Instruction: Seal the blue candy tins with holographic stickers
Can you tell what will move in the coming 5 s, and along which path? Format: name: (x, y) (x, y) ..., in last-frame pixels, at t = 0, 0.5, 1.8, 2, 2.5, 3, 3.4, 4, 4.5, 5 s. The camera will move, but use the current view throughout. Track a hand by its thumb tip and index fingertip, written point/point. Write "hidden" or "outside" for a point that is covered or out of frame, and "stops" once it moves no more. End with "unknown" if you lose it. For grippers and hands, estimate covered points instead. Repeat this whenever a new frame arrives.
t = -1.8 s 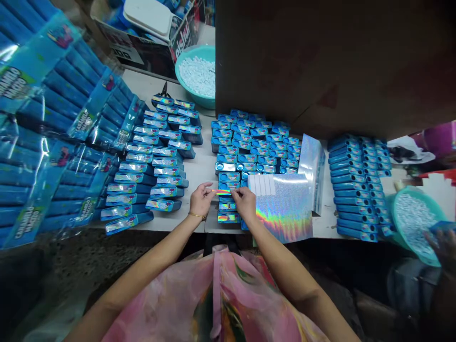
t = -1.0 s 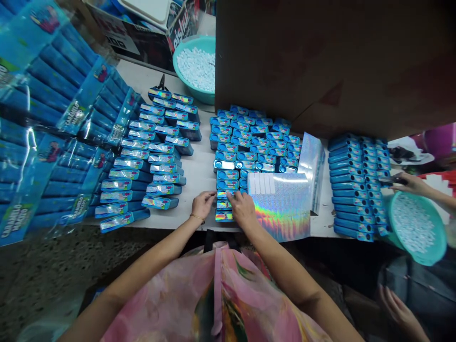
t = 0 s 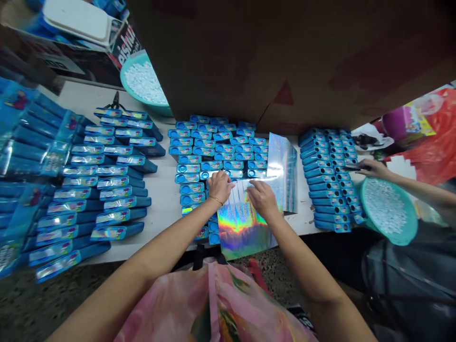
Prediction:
holographic sticker strip: (248, 188) (225, 197) (194, 200) hidden hidden hidden hidden (194, 199) stops
holographic sticker strip: hidden hidden hidden hidden (251, 188) (233, 194) (186, 199) (185, 190) hidden hidden
left hand: (235, 185)/(231, 183) (211, 203)/(213, 195) (177, 207)/(184, 198) (215, 194)/(216, 182) (237, 187)/(233, 184) (221, 190)/(225, 185) (179, 201)/(176, 190) (178, 190)/(175, 183) (208, 187)/(209, 179) (246, 185)/(242, 181)
right hand: (251, 192)/(248, 190) (231, 196)/(231, 200) (207, 204)/(200, 196) (247, 188)/(242, 181) (254, 191)/(250, 187) (242, 191)/(242, 195) (197, 195)/(198, 198) (194, 189)/(196, 189) (230, 192)/(224, 183) (257, 185)/(253, 177)

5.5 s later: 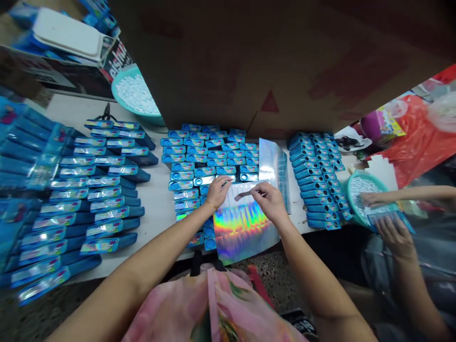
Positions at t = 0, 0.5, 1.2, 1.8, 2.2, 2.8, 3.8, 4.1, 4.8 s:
holographic sticker strip: (244, 195) (182, 193) (180, 188) hidden hidden hidden hidden hidden (184, 187)
holographic sticker strip: hidden hidden hidden hidden hidden (256, 186) (184, 184) (178, 180) (179, 178)
left hand: (231, 183)/(233, 182) (173, 195)/(171, 188) (169, 190)/(167, 185) (231, 188)/(229, 180) (238, 188)/(235, 185) (239, 187)/(234, 185) (170, 188)/(170, 181) (161, 181)/(164, 179) (165, 177)/(165, 175)
right hand: (253, 192)/(251, 195) (189, 190)/(190, 192) (183, 186)/(184, 185) (255, 182)/(249, 176) (256, 189)/(252, 185) (258, 190)/(255, 187) (185, 182)/(190, 185) (176, 178)/(182, 182) (182, 175)/(184, 179)

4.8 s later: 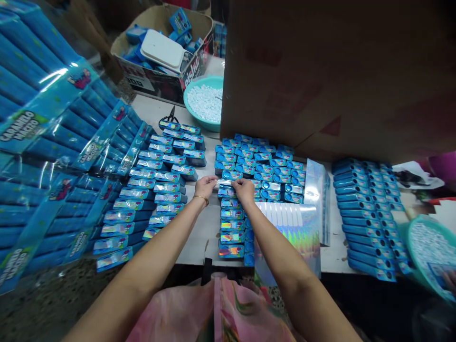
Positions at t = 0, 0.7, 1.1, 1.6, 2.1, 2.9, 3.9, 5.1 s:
holographic sticker sheet: (288, 241) (288, 241) (290, 243) (305, 244) (296, 243) (296, 243) (298, 243) (274, 238)
holographic sticker strip: hidden hidden hidden (323, 212) (274, 195) (227, 173) hidden hidden
left hand: (219, 181)/(217, 178) (216, 185)/(218, 180) (289, 208)/(285, 200) (290, 207)/(286, 200) (265, 195)/(261, 190) (220, 172)/(215, 168) (290, 207)/(285, 199) (275, 199)/(272, 187)
right hand: (234, 182)/(233, 185) (249, 192)/(243, 185) (306, 204)/(303, 197) (325, 214)/(319, 214) (284, 191)/(280, 193) (238, 174)/(235, 175) (313, 199)/(306, 192) (296, 184)/(293, 187)

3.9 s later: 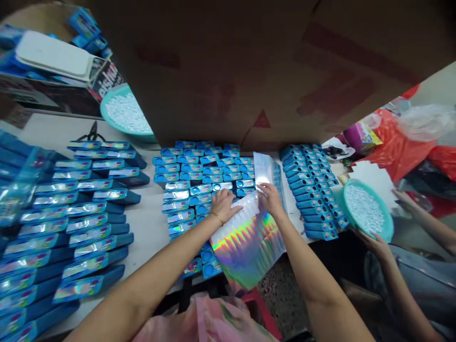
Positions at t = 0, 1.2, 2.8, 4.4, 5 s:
holographic sticker sheet: (248, 240) (233, 241) stops
holographic sticker strip: hidden (222, 190) (164, 181) hidden (163, 181)
holographic sticker strip: hidden hidden hidden (214, 187) (159, 172)
left hand: (240, 206)/(235, 199) (216, 204)/(214, 192) (149, 192)/(156, 185) (204, 190)/(205, 184) (149, 172)/(145, 167)
right hand: (260, 192)/(254, 187) (226, 185)/(226, 188) (176, 184)/(169, 179) (221, 183)/(224, 187) (168, 169)/(169, 173)

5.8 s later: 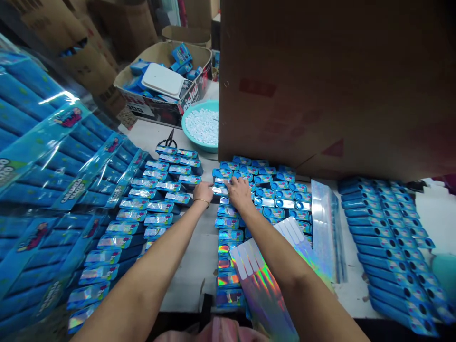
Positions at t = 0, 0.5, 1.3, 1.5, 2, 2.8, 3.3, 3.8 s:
holographic sticker sheet: (281, 274) (281, 274) (293, 272) (289, 278) (273, 288) (277, 335) (292, 270) (283, 268)
right hand: (232, 187)/(226, 181) (303, 234)/(301, 228) (351, 254)/(347, 246) (347, 270)/(344, 247) (325, 294)/(319, 274) outside (269, 245)/(265, 232) (264, 261)/(257, 259)

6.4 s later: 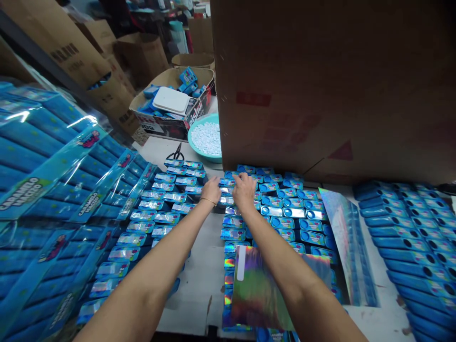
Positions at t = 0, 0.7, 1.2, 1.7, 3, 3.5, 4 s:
holographic sticker sheet: (281, 289) (281, 289) (288, 280) (274, 283) (274, 283) (274, 285) (276, 276)
holographic sticker strip: hidden hidden (254, 256) (247, 218) (230, 173) hidden hidden
left hand: (218, 186)/(222, 180) (242, 213)/(240, 201) (251, 244)/(247, 252) (232, 214)/(240, 216) (223, 174)/(219, 168) (252, 243)/(250, 243) (250, 235)/(248, 238)
right hand: (238, 182)/(233, 176) (268, 220)/(263, 215) (258, 256)/(251, 245) (262, 214)/(260, 217) (239, 175)/(237, 173) (265, 230)/(261, 223) (268, 247)/(262, 246)

